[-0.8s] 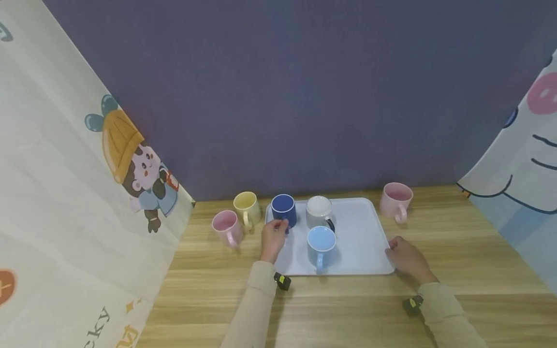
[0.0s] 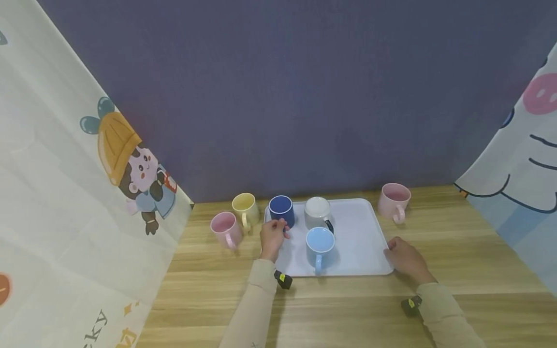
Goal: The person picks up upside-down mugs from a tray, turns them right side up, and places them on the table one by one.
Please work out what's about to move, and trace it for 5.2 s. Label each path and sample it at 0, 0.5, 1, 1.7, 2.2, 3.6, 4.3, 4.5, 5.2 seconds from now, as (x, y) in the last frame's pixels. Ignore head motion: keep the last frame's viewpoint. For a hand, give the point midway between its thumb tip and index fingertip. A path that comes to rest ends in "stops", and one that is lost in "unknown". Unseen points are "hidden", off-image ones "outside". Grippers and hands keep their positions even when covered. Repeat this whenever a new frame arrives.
dark blue mug: (282, 212) (279, 213) (281, 207) (280, 201) (280, 197) (292, 198) (295, 198) (299, 197) (311, 198)
left hand: (286, 223) (282, 222) (283, 219) (282, 213) (283, 209) (283, 212) (287, 213) (290, 212) (302, 215)
right hand: (392, 250) (392, 250) (393, 250) (392, 250) (393, 250) (392, 250) (376, 236) (354, 228) (327, 213)

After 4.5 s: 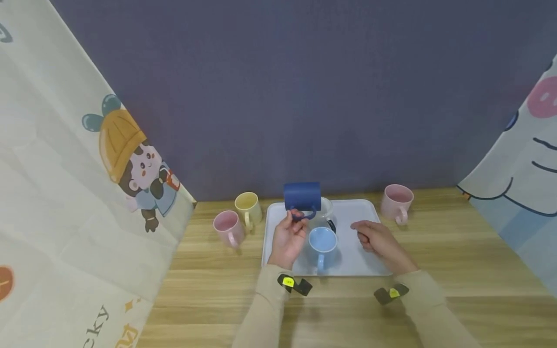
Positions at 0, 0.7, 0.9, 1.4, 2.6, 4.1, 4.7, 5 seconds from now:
dark blue mug: (302, 196) (314, 198) (316, 198) (318, 197) (385, 217) (425, 220) stops
left hand: (293, 212) (305, 214) (307, 214) (310, 215) (266, 250) stops
right hand: (357, 228) (330, 213) (331, 214) (335, 214) (397, 235) (433, 235) (403, 228) (356, 227)

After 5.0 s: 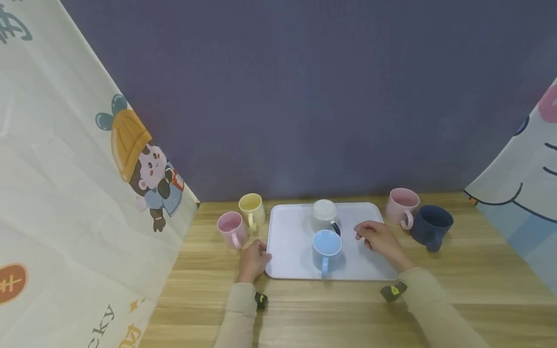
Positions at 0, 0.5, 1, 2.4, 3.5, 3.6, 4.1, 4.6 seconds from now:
white mug with black handle: (325, 216) (325, 216) (327, 215) (330, 202) (329, 198) (330, 198) (333, 196) (337, 192)
right hand: (361, 230) (339, 228) (340, 228) (345, 213) (345, 209) (345, 210) (349, 210) (353, 208)

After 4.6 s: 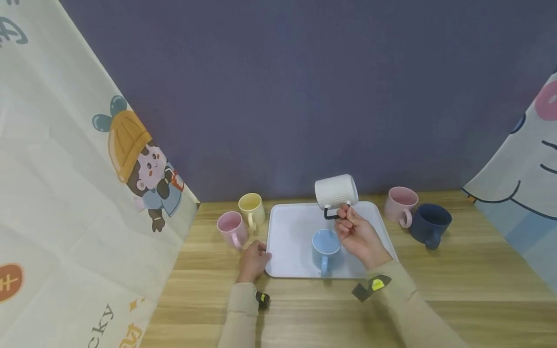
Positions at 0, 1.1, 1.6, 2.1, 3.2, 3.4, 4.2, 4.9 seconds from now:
white mug with black handle: (336, 191) (327, 195) (323, 200) (318, 203) (253, 232) (252, 234) stops
left hand: (270, 254) (316, 226) (318, 223) (316, 226) (258, 252) (257, 254) (252, 253) (247, 249)
right hand: (351, 207) (344, 215) (341, 222) (335, 225) (404, 253) stops

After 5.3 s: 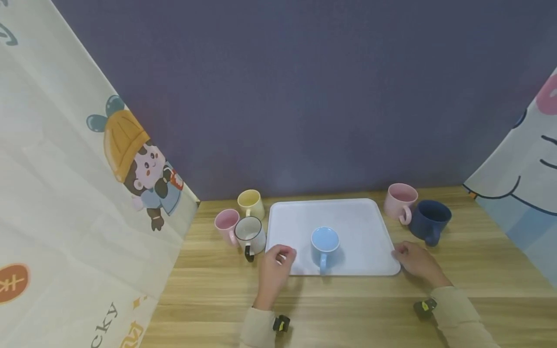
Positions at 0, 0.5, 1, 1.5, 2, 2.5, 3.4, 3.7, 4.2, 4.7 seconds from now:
light blue mug: (325, 246) (325, 246) (325, 245) (326, 243) (325, 239) (323, 228) (319, 209) (318, 207) (317, 205) (321, 203)
left hand: (295, 253) (330, 264) (333, 263) (331, 262) (326, 255) (324, 240) (317, 219) (316, 218) (312, 219) (310, 220)

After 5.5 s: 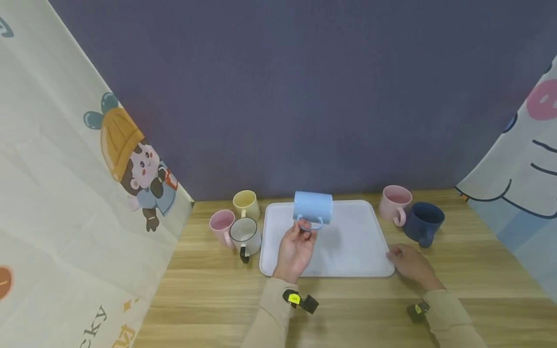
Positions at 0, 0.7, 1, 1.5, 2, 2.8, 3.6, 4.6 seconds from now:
light blue mug: (313, 208) (312, 208) (315, 207) (321, 209) (325, 211) (337, 211) (391, 225) (408, 237)
left hand: (301, 223) (301, 223) (305, 223) (310, 226) (313, 229) (328, 240) (281, 266) (284, 280)
right hand: (394, 255) (396, 250) (364, 240) (339, 228) (339, 231) (352, 235) (404, 244) (424, 258)

